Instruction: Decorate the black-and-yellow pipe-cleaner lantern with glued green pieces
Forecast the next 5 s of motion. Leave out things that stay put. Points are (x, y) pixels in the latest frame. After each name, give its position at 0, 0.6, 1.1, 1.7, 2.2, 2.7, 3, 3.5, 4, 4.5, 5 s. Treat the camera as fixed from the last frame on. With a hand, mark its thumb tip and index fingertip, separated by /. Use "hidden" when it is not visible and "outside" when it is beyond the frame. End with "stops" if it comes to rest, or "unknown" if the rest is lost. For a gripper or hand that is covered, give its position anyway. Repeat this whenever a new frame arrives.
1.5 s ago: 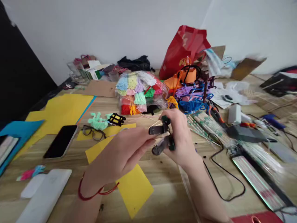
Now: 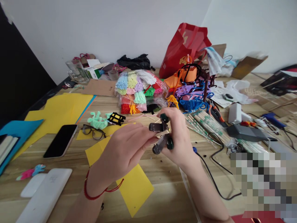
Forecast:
green-handled pruning shears: (164, 133) (164, 132) (164, 133) (163, 131) (160, 135) (161, 133) (162, 132) (162, 132) (158, 127) (123, 165) (125, 171)
short wooden stick: (160, 134) (160, 133) (161, 135) (159, 137) (157, 138) (159, 135) (159, 134) (159, 134) (154, 126) (148, 126) (143, 126)
left hand: (155, 139)/(159, 143) (155, 138)/(163, 138) (155, 139)/(163, 139) (153, 135)/(163, 136) (152, 140)/(148, 154) (155, 136)/(153, 146) (152, 137)/(155, 147) (152, 137)/(150, 150) (146, 131)/(147, 139) (132, 124)/(135, 128) (133, 128)/(141, 127)
right hand: (159, 137)/(157, 118) (158, 135)/(155, 115) (159, 135)/(157, 118) (161, 135)/(156, 117) (152, 138)/(150, 119) (157, 134)/(155, 121) (159, 133)/(156, 119) (156, 134)/(154, 120) (161, 134)/(153, 112) (126, 175)/(123, 155) (134, 136)/(133, 126)

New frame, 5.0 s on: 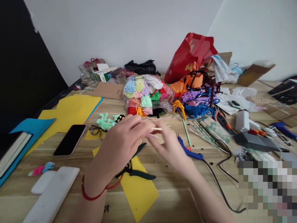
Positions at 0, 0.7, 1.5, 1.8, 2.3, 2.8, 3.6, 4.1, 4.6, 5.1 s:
short wooden stick: (154, 129) (155, 128) (156, 126) (155, 123) (157, 125) (158, 123) (155, 122) (159, 120) hidden hidden
left hand: (145, 130)/(153, 130) (149, 127)/(153, 130) (154, 126)/(155, 130) (156, 125)/(150, 130) (156, 125)/(153, 131) (156, 124)/(155, 131) (152, 123)/(150, 129) (156, 123)/(157, 126) (154, 131)/(155, 137) (155, 126)/(154, 130)
right hand: (145, 138)/(144, 128) (163, 130)/(157, 130) (167, 127)/(159, 129) (162, 126)/(158, 129) (163, 128)/(160, 133) (166, 124)/(161, 128) (163, 128)/(157, 132) (163, 123)/(161, 128) (171, 121)/(165, 127) (175, 117)/(164, 123)

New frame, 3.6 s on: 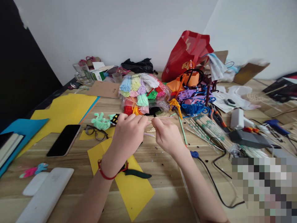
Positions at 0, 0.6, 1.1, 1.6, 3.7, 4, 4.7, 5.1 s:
short wooden stick: (149, 121) (154, 119) hidden hidden (156, 126) (151, 123) (149, 119) (147, 119)
left hand: (146, 122)/(144, 128) (150, 122)/(152, 125) (149, 130)/(150, 136) (149, 125)/(149, 129) (152, 129)/(155, 130) (149, 125)/(151, 127) (145, 122)/(148, 124) (142, 122)/(143, 122)
right hand: (157, 127)/(152, 131) (158, 122)/(156, 128) (164, 120)/(159, 126) (167, 115)/(157, 122) (169, 126)/(171, 123) (182, 126)/(184, 122) (166, 118)/(168, 114) (167, 118)/(169, 114)

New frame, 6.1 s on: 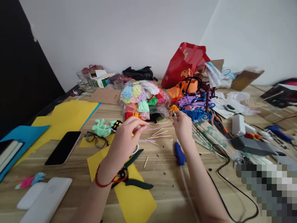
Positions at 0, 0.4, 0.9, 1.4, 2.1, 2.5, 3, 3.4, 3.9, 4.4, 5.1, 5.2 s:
short wooden stick: (149, 126) (152, 126) (152, 130) (153, 126) (154, 126) (152, 126) (151, 126) (152, 127) (153, 127) (154, 128) (155, 133) (155, 133)
light green pipe-cleaner piece: (175, 115) (167, 115) (159, 131) (166, 134) (165, 136) (160, 135) (158, 134) (159, 133) (160, 133) (160, 134) (160, 134) (156, 135)
left hand: (144, 126)/(148, 128) (149, 127)/(150, 127) (151, 132)/(153, 129) (154, 136)/(162, 129) (152, 136)/(163, 131) (151, 134)/(157, 131) (153, 135)/(150, 120) (154, 134)/(155, 136) (152, 136)/(155, 142) (155, 135)/(151, 134) (152, 132)/(156, 134) (148, 130)/(153, 132)
right hand: (175, 118)/(173, 114) (167, 117)/(167, 118) (157, 132)/(156, 127) (160, 134)/(162, 135) (159, 136)/(162, 136) (158, 138)/(160, 128) (157, 141)/(154, 130) (158, 139)/(157, 132) (161, 134)/(160, 133) (160, 137)/(159, 134) (159, 136)/(162, 135) (157, 138)/(159, 137)

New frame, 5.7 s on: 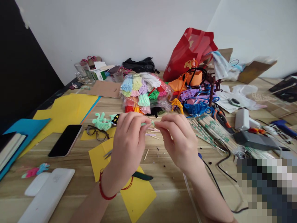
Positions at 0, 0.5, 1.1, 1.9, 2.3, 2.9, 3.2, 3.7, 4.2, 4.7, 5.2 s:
light green pipe-cleaner piece: (151, 124) (162, 118) (159, 124) (156, 129) (159, 128) (158, 127) (160, 129) (159, 124) (161, 125) (161, 135) (156, 125)
left hand: (149, 123)/(151, 127) (158, 129)/(167, 125) (153, 124)/(161, 123) (153, 126)/(154, 127) (159, 127)/(158, 128) (156, 128)/(159, 129) (159, 131)/(158, 134) (156, 128)/(157, 127) (157, 127)/(159, 130) (160, 132)/(159, 136) (154, 125)/(151, 128)
right hand: (161, 127)/(153, 127) (166, 121)/(164, 121) (158, 126)/(158, 129) (155, 134)/(155, 127) (159, 132)/(161, 124) (160, 130)/(161, 129) (158, 132)/(162, 131) (158, 127)/(162, 124) (158, 131)/(162, 127) (163, 136)/(160, 138) (154, 134)/(152, 131)

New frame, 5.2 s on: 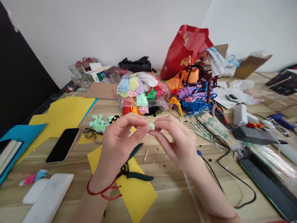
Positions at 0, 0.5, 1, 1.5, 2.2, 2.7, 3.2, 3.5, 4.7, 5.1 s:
light green pipe-cleaner piece: (152, 126) (154, 126) (157, 134) (154, 128) (156, 132) (156, 138) (152, 129) (152, 129) (144, 125) (148, 124)
blue hot glue gun: (199, 153) (199, 153) (199, 153) (199, 153) (199, 153) (199, 153) (199, 153) (199, 153) (199, 153) (180, 150)
left hand: (150, 125)/(147, 129) (154, 127)/(150, 132) (159, 133)/(156, 134) (153, 127)/(150, 132) (153, 129)/(154, 131) (159, 136)/(154, 138) (154, 128)/(152, 129) (154, 128)/(151, 128) (146, 124)/(145, 124) (148, 128)/(149, 122)
right hand: (151, 135)/(148, 132) (155, 131)/(149, 132) (158, 136)/(160, 148) (150, 133)/(151, 139) (156, 133)/(156, 146) (160, 141)/(167, 150) (157, 127)/(152, 148) (154, 134)/(157, 130) (185, 135)/(179, 131) (186, 154)/(177, 139)

